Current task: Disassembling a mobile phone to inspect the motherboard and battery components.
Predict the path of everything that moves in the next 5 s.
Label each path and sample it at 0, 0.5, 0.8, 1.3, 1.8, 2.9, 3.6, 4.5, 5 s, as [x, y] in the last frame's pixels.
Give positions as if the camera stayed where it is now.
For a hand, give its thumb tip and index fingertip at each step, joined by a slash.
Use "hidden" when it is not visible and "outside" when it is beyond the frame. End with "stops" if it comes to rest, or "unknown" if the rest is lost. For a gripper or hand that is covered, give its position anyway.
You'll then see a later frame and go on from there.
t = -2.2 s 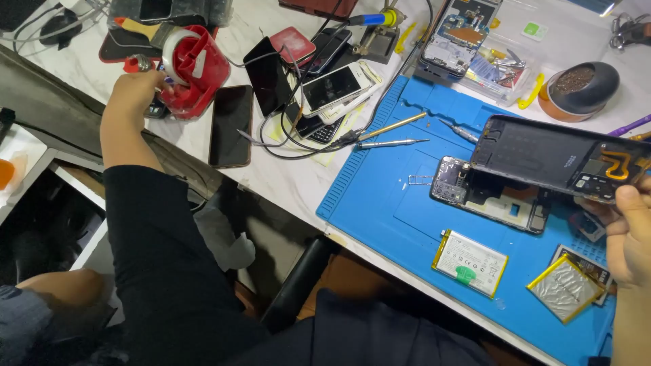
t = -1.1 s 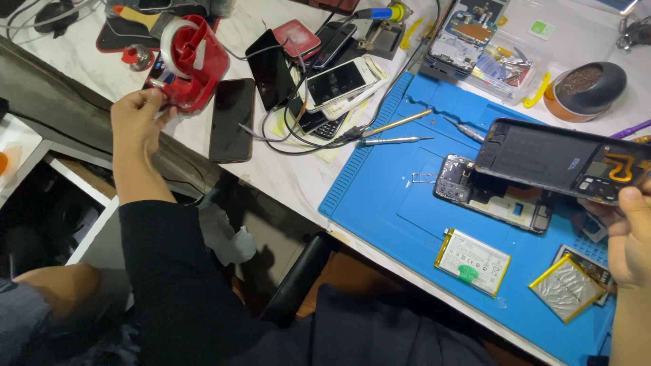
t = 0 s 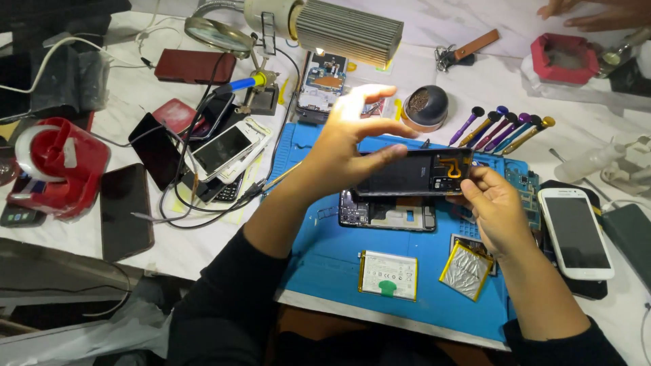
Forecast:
dark phone back cover: [412, 173] [395, 198] [389, 197] [392, 193] [394, 189] [406, 182] stops
small piece of clear tape: hidden [397, 213] [398, 211] [408, 204] [416, 198] hidden hidden hidden hidden
left hand: [405, 153]/[413, 139] [369, 206]/[401, 208] [367, 199]/[401, 207] [370, 198]/[401, 207] [369, 197]/[411, 194] [380, 194]/[427, 143] [368, 198]/[419, 148] stops
right hand: [463, 183]/[459, 170] [436, 195]/[432, 187] [435, 192]/[444, 168] [412, 212]/[415, 196] [420, 201]/[424, 205] [432, 194]/[435, 196] [493, 189]/[501, 189] [504, 185]/[510, 186] [330, 348]/[284, 329]

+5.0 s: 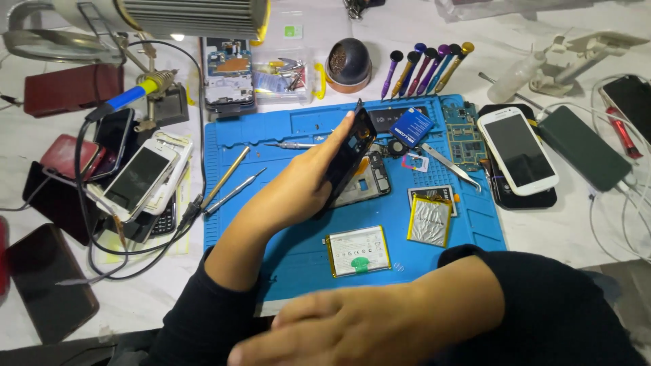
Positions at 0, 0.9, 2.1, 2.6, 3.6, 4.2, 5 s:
right hand: outside [372, 167]/[374, 170] [375, 161]/[375, 164] [370, 165]/[371, 167] stops

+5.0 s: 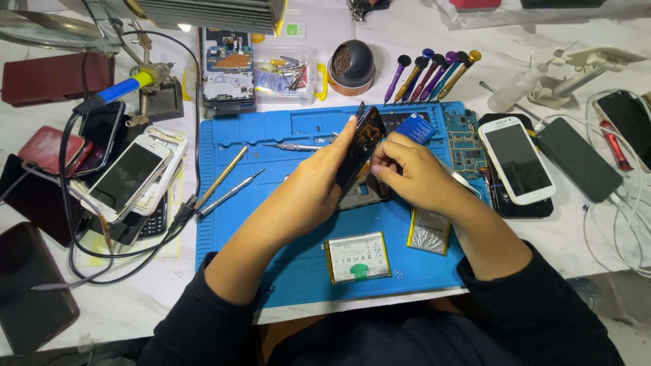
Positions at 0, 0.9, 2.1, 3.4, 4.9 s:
dark phone back cover: [360, 148] [362, 155] [371, 148] [371, 143] [349, 184]
left hand: [333, 183]/[353, 118] [337, 185]/[359, 119] [350, 185]/[375, 124] [351, 179]/[361, 110] [344, 178]/[355, 156]
right hand: [374, 166]/[376, 167] [372, 162]/[378, 160] [371, 156]/[381, 143] [369, 158]/[387, 123] [366, 150]/[368, 146]

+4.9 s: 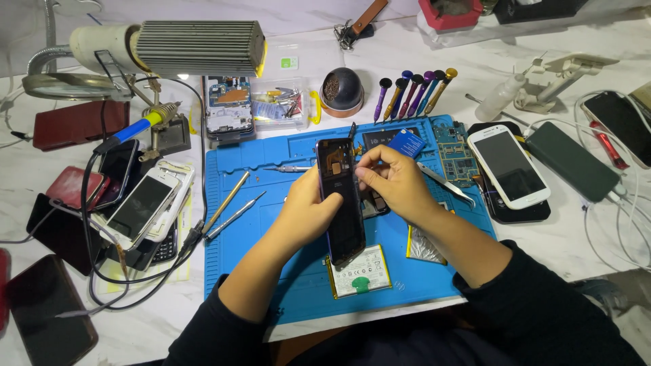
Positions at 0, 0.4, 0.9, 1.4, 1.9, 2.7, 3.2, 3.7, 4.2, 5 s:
dark phone back cover: [342, 201] [339, 201] [330, 195] [330, 196] [334, 197] [338, 202] [337, 200] [341, 202] [344, 207] [347, 206]
left hand: [337, 196]/[346, 175] [336, 194]/[342, 177] [330, 190]/[334, 173] [328, 189]/[332, 174] [329, 190]/[335, 173] [332, 196]/[341, 179] [329, 195]/[340, 178] [334, 198]/[346, 180] [336, 204]/[349, 171] [346, 201]/[351, 161]
right hand: [358, 168]/[359, 164] [356, 168]/[358, 166] [351, 176]/[356, 182] [363, 167]/[366, 168] [363, 169]/[367, 167] [352, 184]/[356, 180] [354, 182]/[356, 176] [353, 183]/[358, 177] [356, 190]/[363, 157] [354, 188]/[368, 161]

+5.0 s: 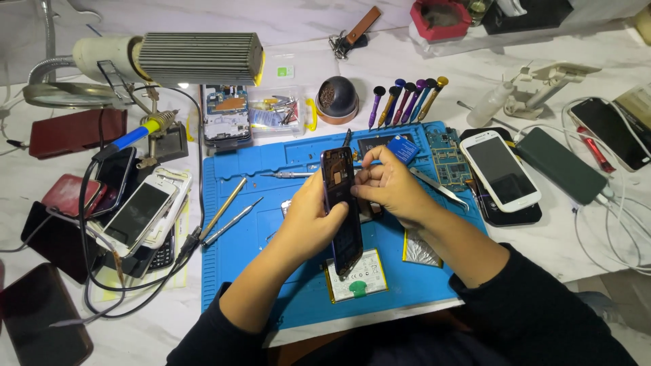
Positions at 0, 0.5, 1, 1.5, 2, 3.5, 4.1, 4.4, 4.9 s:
dark phone back cover: [343, 210] [336, 237] [336, 233] [337, 232] [342, 239] [339, 236] [336, 237] [328, 233] [323, 228]
left hand: [341, 205]/[346, 166] [331, 178]/[332, 145] [315, 173]/[323, 145] [316, 174]/[323, 144] [332, 183]/[339, 152] [330, 185]/[336, 150] [324, 186]/[337, 151] [303, 180]/[324, 142] [297, 175]/[313, 138]
right hand: [350, 193]/[363, 166] [338, 214]/[348, 186] [341, 215]/[345, 182] [342, 218]/[345, 183] [340, 206]/[349, 177] [337, 206]/[347, 188] [337, 209]/[346, 186] [345, 193]/[342, 176] [405, 146]/[460, 101]

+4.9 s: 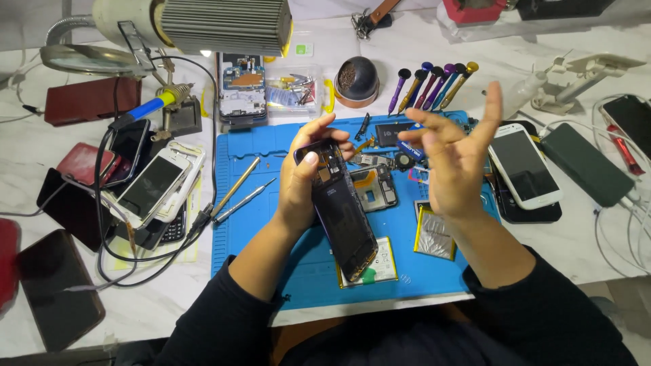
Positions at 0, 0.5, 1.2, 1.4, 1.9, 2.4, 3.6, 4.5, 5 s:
dark phone back cover: [339, 211] [349, 220] [349, 213] [349, 213] [340, 201] [328, 174] [335, 169] [319, 170] [319, 169]
left hand: [316, 155]/[333, 118] [325, 159]/[344, 125] [332, 152]/[350, 135] [331, 152]/[350, 134] [305, 146]/[329, 124] [293, 146]/[299, 107] [313, 141]/[319, 121] [292, 146]/[349, 144] [292, 147]/[347, 145]
right hand: [429, 132]/[491, 87] [354, 189]/[357, 214] [361, 182]/[359, 200] [359, 180]/[369, 200] [396, 151]/[391, 130] [363, 189]/[357, 203] [355, 199]/[358, 210] [396, 177]/[431, 105] [383, 239]/[362, 237]

